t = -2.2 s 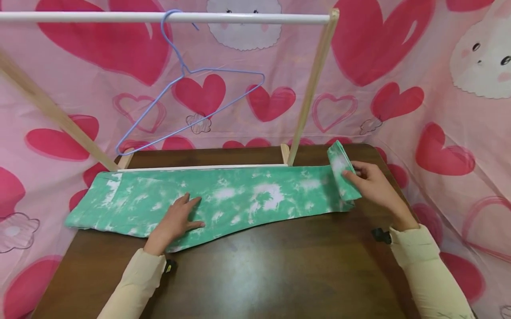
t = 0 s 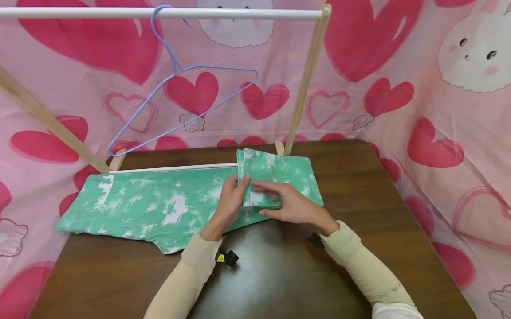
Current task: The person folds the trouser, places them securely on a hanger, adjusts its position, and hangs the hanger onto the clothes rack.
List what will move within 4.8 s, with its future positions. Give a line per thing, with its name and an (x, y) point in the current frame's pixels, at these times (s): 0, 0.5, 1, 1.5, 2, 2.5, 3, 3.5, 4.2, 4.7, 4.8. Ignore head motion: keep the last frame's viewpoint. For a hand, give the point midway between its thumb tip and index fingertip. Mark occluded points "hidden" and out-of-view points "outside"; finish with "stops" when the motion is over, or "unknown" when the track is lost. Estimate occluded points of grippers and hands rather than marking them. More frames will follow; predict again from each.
green and white tie-dye trousers: (196, 199) (194, 200) (189, 200) (186, 199) (178, 199) (204, 198) (198, 199) (192, 198) (183, 200) stops
left hand: (250, 176) (240, 179) (234, 178) (233, 179) (215, 185) (205, 182) (195, 178) (186, 185) (172, 182) stops
right hand: (255, 200) (271, 201) (276, 200) (283, 197) (289, 193) (291, 193) (285, 196) (283, 198) (275, 198) stops

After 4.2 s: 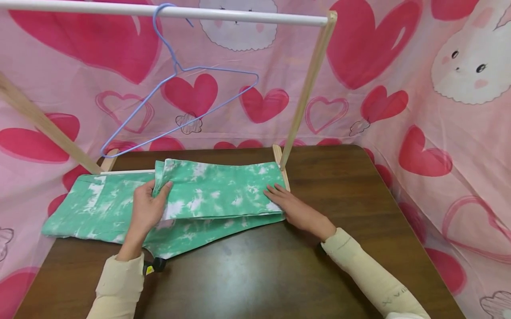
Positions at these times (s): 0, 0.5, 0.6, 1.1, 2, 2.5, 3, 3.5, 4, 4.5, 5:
green and white tie-dye trousers: (179, 204) (177, 204) (177, 204) (174, 205) (173, 205) (170, 206) (169, 206) (168, 208) stops
left hand: (168, 185) (167, 185) (166, 186) (154, 186) (143, 183) (128, 188) (115, 182) (114, 190) (112, 196) (109, 201) (110, 201)
right hand: (272, 202) (272, 204) (272, 203) (269, 204) (265, 201) (260, 205) (260, 210) (256, 211) (256, 216) (255, 221) (266, 194)

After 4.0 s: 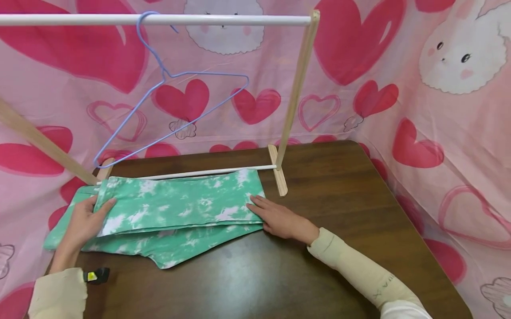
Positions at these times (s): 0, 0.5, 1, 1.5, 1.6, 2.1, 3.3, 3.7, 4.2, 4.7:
green and white tie-dye trousers: (164, 214) (162, 216) (163, 215) (164, 215) (164, 215) (173, 217) (223, 216) (242, 214) (261, 212) (266, 213)
left hand: (109, 205) (107, 209) (108, 209) (108, 211) (108, 211) (116, 213) (169, 211) (188, 215) (205, 215) (209, 213)
right hand: (254, 217) (253, 221) (263, 194) (257, 196) (257, 196) (263, 199) (308, 194) (325, 190) (341, 186) (347, 191)

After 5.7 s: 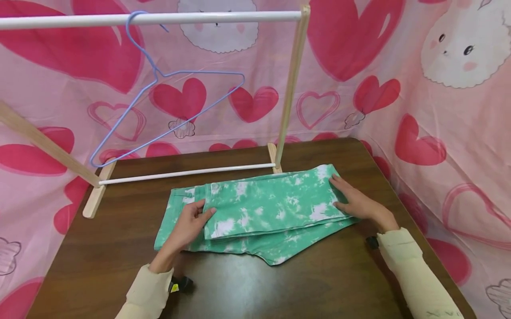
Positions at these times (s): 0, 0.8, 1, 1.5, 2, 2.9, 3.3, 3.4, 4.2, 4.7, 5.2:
green and white tie-dye trousers: (262, 213) (256, 210) (253, 211) (250, 214) stops
left hand: (208, 216) (184, 199) (176, 201) (169, 208) (166, 206) (165, 222) (163, 223) (164, 225) (136, 208) (181, 230) (194, 247)
right hand: (333, 193) (322, 197) (320, 199) (317, 203) (316, 205) (314, 207) unknown

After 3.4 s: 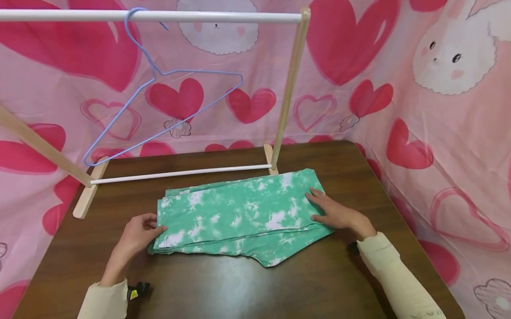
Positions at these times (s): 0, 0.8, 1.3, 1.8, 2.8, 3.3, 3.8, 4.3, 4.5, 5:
left hand: (158, 226) (130, 208) (176, 231) (189, 248) (184, 249) (184, 246) (184, 246) (184, 247) (184, 247) (182, 235)

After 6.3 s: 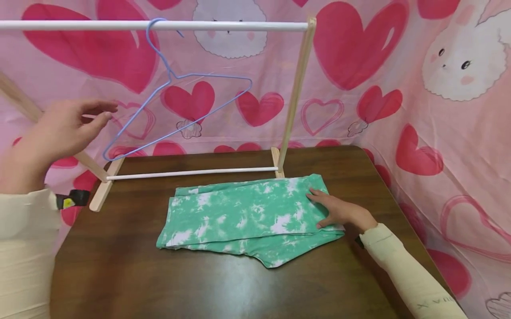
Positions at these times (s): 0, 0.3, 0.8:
left hand: (111, 113) (150, 107) unknown

